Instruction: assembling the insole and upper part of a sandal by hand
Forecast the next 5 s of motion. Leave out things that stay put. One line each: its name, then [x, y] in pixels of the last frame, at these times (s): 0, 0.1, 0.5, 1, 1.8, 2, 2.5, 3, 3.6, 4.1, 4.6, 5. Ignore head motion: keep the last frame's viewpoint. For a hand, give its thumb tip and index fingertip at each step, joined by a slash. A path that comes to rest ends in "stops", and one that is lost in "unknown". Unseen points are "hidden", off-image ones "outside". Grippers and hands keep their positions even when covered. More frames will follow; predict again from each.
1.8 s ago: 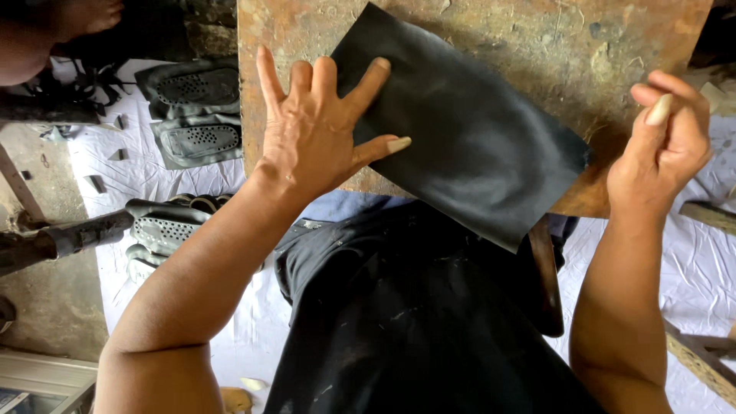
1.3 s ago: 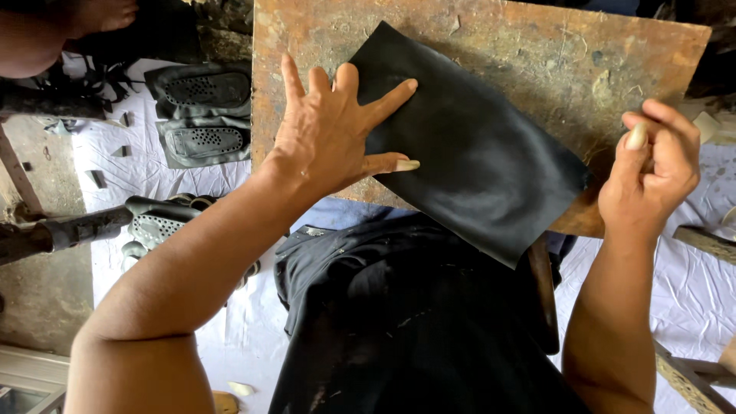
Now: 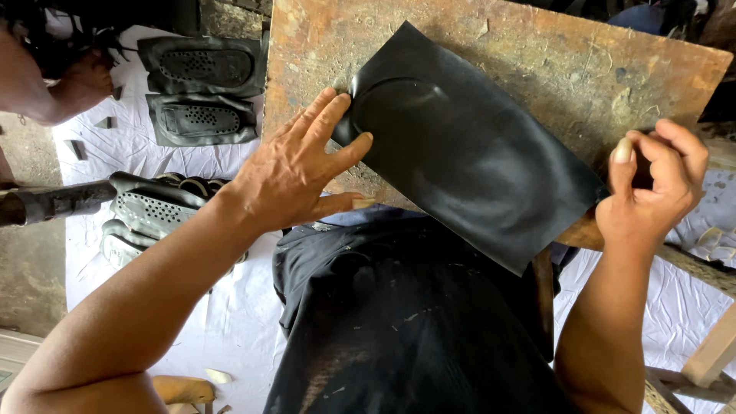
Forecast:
black leather sheet with grey backing: [466, 147] [466, 147] [466, 147] [466, 147] [466, 147] [466, 147] [488, 155] [477, 163] [556, 197] [395, 102] [368, 98] [371, 93]
left hand: [361, 201]/[372, 138] [360, 206]/[378, 142] [387, 188]/[382, 120] [380, 194]/[382, 127] [415, 169]/[432, 82] [409, 169]/[432, 84] [472, 105]/[488, 31] [542, 138]/[550, 113] [505, 190]/[441, 182] [333, 131]/[348, 134] [402, 241]/[400, 196] [424, 247]/[423, 191]
right hand: [628, 142]/[630, 140] [628, 140]/[631, 138] [628, 144]/[631, 138] [627, 144]/[632, 136] [625, 146]/[632, 138] [624, 145]/[631, 137] [631, 150]/[636, 145] [636, 156]/[640, 147] [642, 147]/[637, 132] [626, 150]/[631, 140] [471, 216]/[477, 168] [433, 218]/[436, 171]

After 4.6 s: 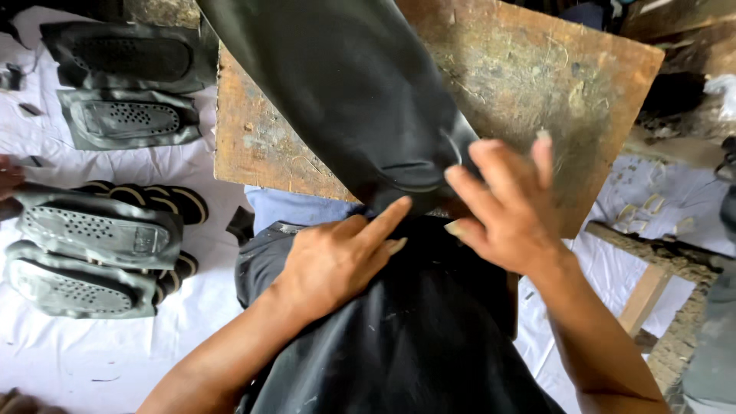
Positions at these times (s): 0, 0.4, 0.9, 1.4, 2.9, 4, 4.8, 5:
black leather sheet with grey backing: [345, 86] [338, 82] [332, 88] [338, 96] [335, 95] [362, 90] [363, 133] [335, 145]
left hand: [394, 237]/[390, 190] [413, 242]/[409, 184] [408, 242]/[407, 183] [407, 241]/[407, 183] [398, 237]/[395, 180] outside/[210, 28] [254, 128]/[247, 85] [252, 113]/[250, 70]
right hand: [464, 206]/[467, 157] [422, 211]/[423, 162] [418, 183]/[412, 140] [413, 184]/[419, 139] [421, 186]/[422, 134] [477, 149]/[487, 166] [330, 198]/[341, 168] [272, 207]/[265, 189]

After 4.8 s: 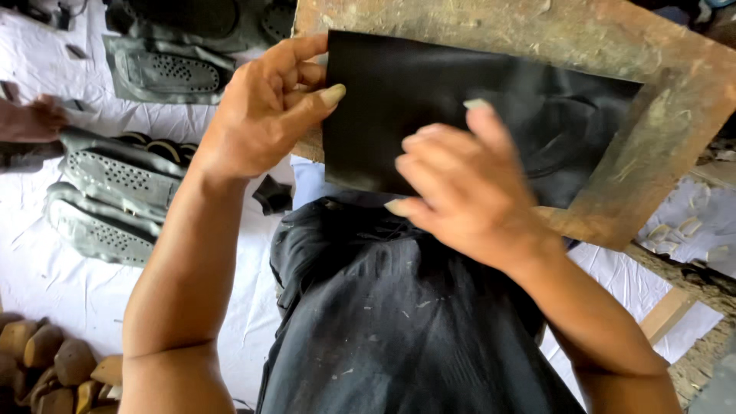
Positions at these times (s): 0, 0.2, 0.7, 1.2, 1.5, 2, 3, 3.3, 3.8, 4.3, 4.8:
black leather sheet with grey backing: [471, 115] [459, 122] [419, 121] [414, 113] [408, 111] [413, 128] [471, 136] [537, 135] [553, 144] [563, 155] [607, 178]
black insole with cream heel pad: hidden hidden hidden hidden hidden hidden [430, 128] [457, 126] [481, 133] [471, 148] [473, 132]
left hand: [334, 95]/[330, 47] [336, 79]/[341, 31] [326, 148]/[327, 76] [326, 142]/[335, 104] [321, 134]/[335, 114] [323, 148]/[336, 114] [389, 182]/[403, 76] [400, 180]/[415, 71] [460, 127]/[462, 91] [442, 129]/[495, 71] [397, 166]/[405, 69]
right hand: [405, 179]/[422, 149] [342, 180]/[337, 160] [365, 124]/[382, 129] [351, 122]/[360, 125] [349, 133]/[366, 122] [355, 132]/[361, 130] [505, 152]/[526, 143] [622, 167]/[640, 139] [620, 184]/[631, 152] [604, 201]/[620, 173] [610, 258]/[630, 231]

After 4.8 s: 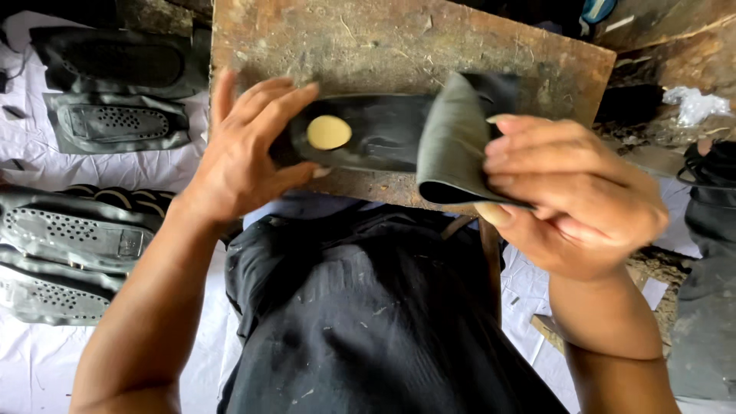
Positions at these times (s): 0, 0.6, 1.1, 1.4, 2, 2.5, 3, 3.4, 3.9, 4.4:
black leather sheet with grey backing: [462, 140] [467, 134] [463, 133] [447, 148] [436, 150] [431, 147] [430, 137] [408, 130] [416, 156] [406, 145]
black insole with cream heel pad: [385, 132] [401, 97] stops
left hand: [322, 171]/[308, 81] [433, 157]/[475, 84] [388, 123]/[398, 109] [405, 126]/[409, 117] [399, 131]/[412, 122] [393, 123]/[395, 123] [375, 109]/[385, 99] [333, 104]/[338, 82] [325, 161]/[340, 145] [331, 138]/[347, 121]
right hand: [478, 208]/[493, 184] [444, 135]/[457, 129] [508, 179]/[514, 152] [461, 203]/[469, 167] [451, 208]/[457, 171] [439, 203]/[452, 163] [437, 202]/[438, 150] [418, 203]/[439, 157] [449, 201]/[455, 158] [442, 208]/[438, 162]

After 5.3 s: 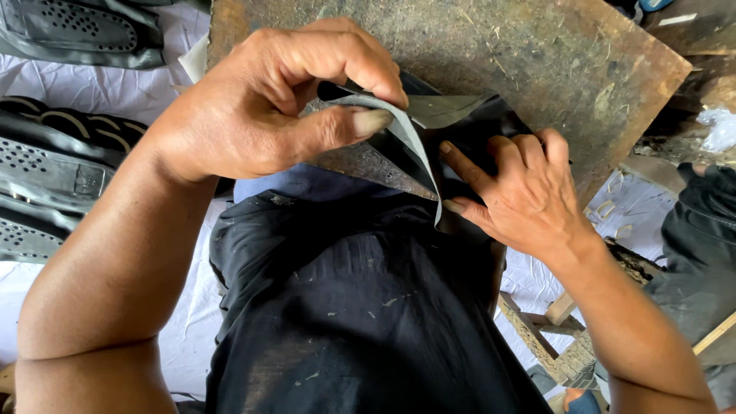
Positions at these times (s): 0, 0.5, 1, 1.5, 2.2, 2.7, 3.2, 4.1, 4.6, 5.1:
black leather sheet with grey backing: [443, 132] [431, 137] [431, 135] [435, 128] [447, 133] [457, 139] [446, 139] [422, 136] [415, 132] [429, 131]
left hand: [377, 123]/[397, 105] [356, 117]/[364, 112] [355, 107]/[368, 102] [347, 95]/[370, 89] [348, 106]/[358, 92] [341, 110]/[349, 92] [337, 118]/[349, 104] [332, 112]/[338, 101] [326, 109]/[334, 101] [324, 108]/[337, 90]
right hand: [444, 205]/[447, 145] [469, 189]/[442, 146] [454, 178]/[433, 139] [446, 175]/[418, 129] [467, 179]/[483, 140] [481, 185]/[509, 146] [459, 168]/[491, 129] [437, 191]/[456, 134] [406, 171]/[433, 125] [453, 184]/[472, 129]

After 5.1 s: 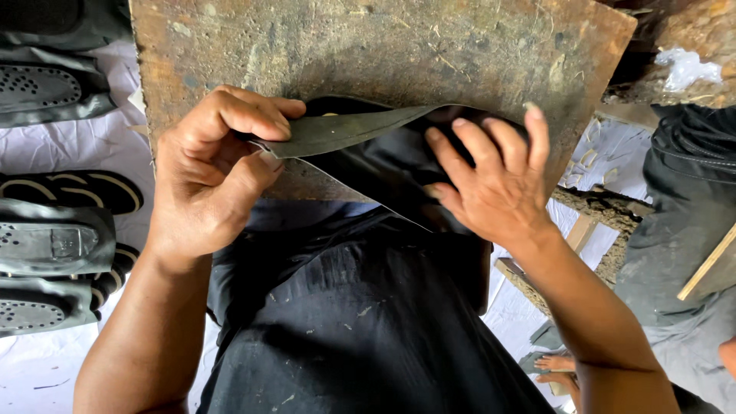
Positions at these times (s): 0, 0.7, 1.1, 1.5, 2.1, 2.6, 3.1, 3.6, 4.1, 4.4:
black leather sheet with grey backing: [385, 149] [377, 146] [406, 142] [402, 131] [406, 140] [401, 140] [382, 151] [370, 152] [379, 152] [381, 150]
left hand: [271, 156]/[279, 139] [273, 147]/[279, 134] [291, 137]/[290, 128] [305, 133]/[299, 124] [300, 138]/[288, 124] [299, 138]/[280, 129] [283, 146]/[274, 139] [279, 151]/[275, 150] [282, 145]/[275, 140] [289, 143]/[279, 137]
right hand: [423, 192]/[432, 131] [408, 126]/[434, 52] [394, 217]/[416, 178] [428, 183]/[430, 190] [446, 210]/[440, 171] [432, 222]/[418, 169] [417, 198]/[395, 172] [404, 181]/[394, 169] [427, 183]/[406, 181] [427, 189]/[388, 179]

